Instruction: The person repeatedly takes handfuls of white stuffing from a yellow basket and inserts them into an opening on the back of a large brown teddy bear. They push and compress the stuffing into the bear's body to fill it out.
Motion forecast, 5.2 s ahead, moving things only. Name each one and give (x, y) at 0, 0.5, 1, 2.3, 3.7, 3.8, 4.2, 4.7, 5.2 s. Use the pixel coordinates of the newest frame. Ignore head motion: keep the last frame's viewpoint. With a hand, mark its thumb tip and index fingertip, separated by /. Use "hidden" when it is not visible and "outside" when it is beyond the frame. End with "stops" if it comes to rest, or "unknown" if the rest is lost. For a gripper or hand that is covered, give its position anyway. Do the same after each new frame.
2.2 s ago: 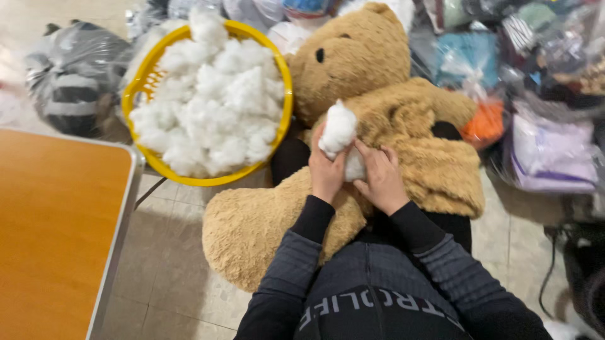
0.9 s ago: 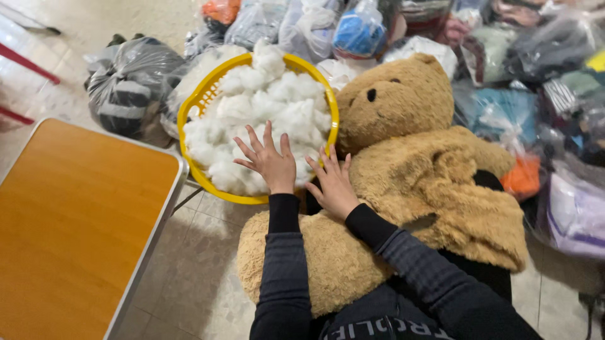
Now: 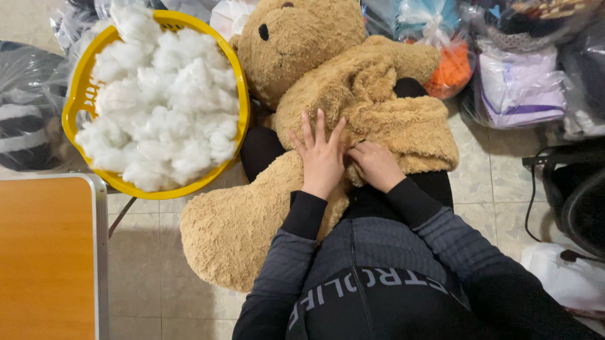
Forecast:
large brown teddy bear: (336, 109) (335, 106) (337, 108) (339, 112) (332, 125) stops
small tuft of white stuffing: hidden hidden hidden (349, 141) (282, 141) (258, 143) (175, 179) hidden hidden
left hand: (340, 144)/(342, 119) (331, 157)/(343, 123) (327, 153)/(336, 123) (348, 153)/(354, 122) (287, 143)/(285, 129) (262, 142)/(260, 134) (179, 172)/(164, 174) (170, 188)/(135, 191) (186, 173)/(187, 176)
right hand: (354, 163)/(351, 156) (356, 162)/(357, 156) (345, 164)/(350, 164) (354, 142)/(353, 141) (332, 131)/(320, 113) (305, 147)/(297, 145) (219, 176)/(220, 171) (225, 187)/(215, 163) (226, 183)/(217, 158)

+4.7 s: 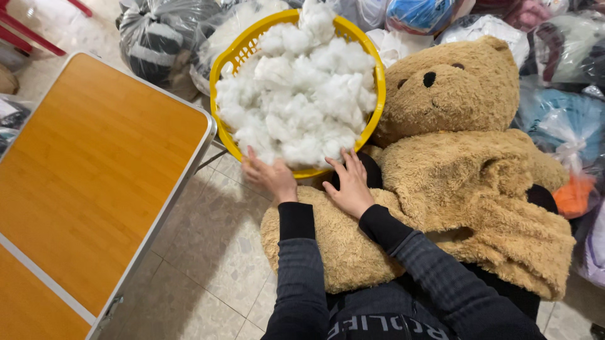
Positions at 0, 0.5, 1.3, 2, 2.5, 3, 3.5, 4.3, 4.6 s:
large brown teddy bear: (444, 184) (444, 184) (470, 172) (460, 171) (467, 173) (485, 181) (534, 177) (521, 163) (531, 152)
left hand: (275, 159)/(248, 146) (291, 152)/(287, 154) (405, 171)/(407, 156) (443, 195)/(441, 191) (448, 199)/(445, 196) (390, 238)/(376, 208) (488, 234)/(471, 189) (427, 241)/(398, 203) (448, 204)/(445, 183)
right hand: (325, 184)/(328, 158) (328, 182)/(331, 155) (429, 190)/(426, 172) (477, 222)/(501, 198) (422, 241)/(432, 233) (494, 231)/(489, 237) outside (470, 232)/(485, 234) (456, 248)/(466, 243)

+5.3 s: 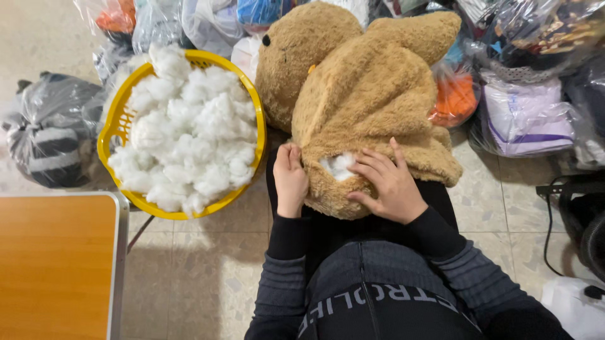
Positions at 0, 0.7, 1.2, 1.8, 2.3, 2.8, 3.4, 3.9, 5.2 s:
long clump of white stuffing: hidden hidden hidden hidden hidden (321, 176) (321, 176) (316, 180) (352, 174)
left hand: (296, 149)/(301, 152) (277, 155)/(280, 153) (339, 157)/(324, 145) (297, 155)/(294, 156) (301, 153)/(296, 155) (288, 159)/(283, 157) (307, 166)/(305, 156) (301, 169)/(301, 159) (336, 180)/(344, 168)
right hand: (350, 197)/(356, 171) (338, 215)/(338, 197) (337, 212)/(337, 203) (328, 220)/(318, 200) (326, 219)/(316, 194) (326, 215)/(320, 190) (341, 188)/(339, 174) (320, 193)/(310, 171) (373, 176)/(358, 169)

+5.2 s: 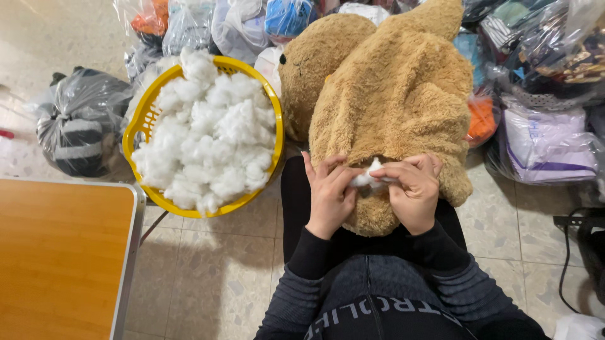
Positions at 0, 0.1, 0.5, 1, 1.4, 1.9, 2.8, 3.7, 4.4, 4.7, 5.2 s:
large brown teddy bear: (383, 111) (384, 112) (391, 110) (393, 109) (393, 108) (393, 109) (393, 111) (395, 113) (383, 110) (384, 112) (382, 117)
long clump of white stuffing: (371, 176) (373, 176) (377, 175) (368, 180) (362, 190) (355, 193) (345, 189) (297, 196) (209, 149) hidden hidden
left hand: (353, 183)/(362, 172) (353, 183)/(363, 174) (349, 183)/(362, 173) (361, 190)/(357, 158) (344, 189)/(358, 177) (339, 195)/(346, 185) (325, 181)/(318, 159) (271, 187)/(268, 184) (195, 156)/(196, 147) (213, 154)/(189, 150) (304, 174)/(298, 162)
right hand: (390, 181)/(376, 172) (392, 182)/(378, 174) (389, 177)/(385, 161) (375, 184)/(369, 173) (375, 186)/(369, 180) (356, 202)/(352, 180) (360, 208)/(361, 195) (344, 205)/(342, 201) (321, 208)/(319, 182) (332, 202)/(327, 181) (366, 187)/(362, 181)

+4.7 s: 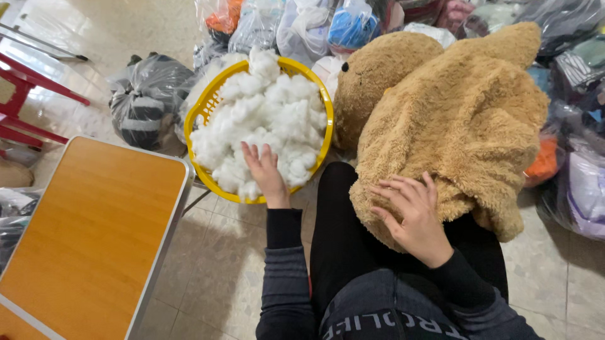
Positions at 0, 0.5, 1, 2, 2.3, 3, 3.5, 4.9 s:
left hand: (264, 149)/(242, 142) (349, 180)/(345, 167) (399, 202)/(402, 187) (399, 205)/(396, 201) (406, 215)/(407, 203) (370, 219)/(374, 210) (382, 196)/(374, 190) (381, 171)/(389, 163)
right hand: (374, 211)/(372, 190) (410, 202)/(406, 196) (411, 205)/(413, 198) (421, 214)/(413, 200) (426, 222)/(419, 205) (406, 241)/(408, 207) (403, 220)/(404, 221) (426, 165)/(434, 176)

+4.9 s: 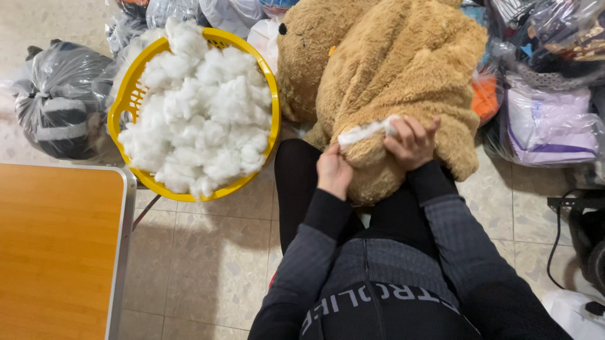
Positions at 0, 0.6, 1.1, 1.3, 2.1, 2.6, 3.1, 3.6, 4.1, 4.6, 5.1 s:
large brown teddy bear: (386, 87) (386, 91) (379, 89) (383, 94) (371, 84) (376, 96) (374, 90) (381, 92) (386, 91) stops
wispy clump of white stuffing: hidden hidden hidden hidden hidden hidden hidden (345, 161) (348, 157) (328, 150) (269, 146)
left hand: (337, 141)/(345, 132) (330, 140)/(342, 142) (327, 154)/(322, 144) (327, 157)/(305, 122) (326, 155)/(304, 131) (322, 155)/(301, 131) (326, 154)/(303, 131) (346, 166)/(340, 157) (336, 161)/(338, 161) (322, 146)/(326, 145) (259, 135)/(259, 135)
right hand: (381, 130)/(389, 140) (378, 191)/(374, 187) (369, 180)/(372, 166) (368, 160)/(380, 128) (384, 135)/(385, 145) (349, 194)/(358, 175) (363, 187)/(360, 186) (361, 191)/(355, 183) (350, 198)/(352, 188) (350, 196)/(346, 190) (357, 200)/(347, 193)

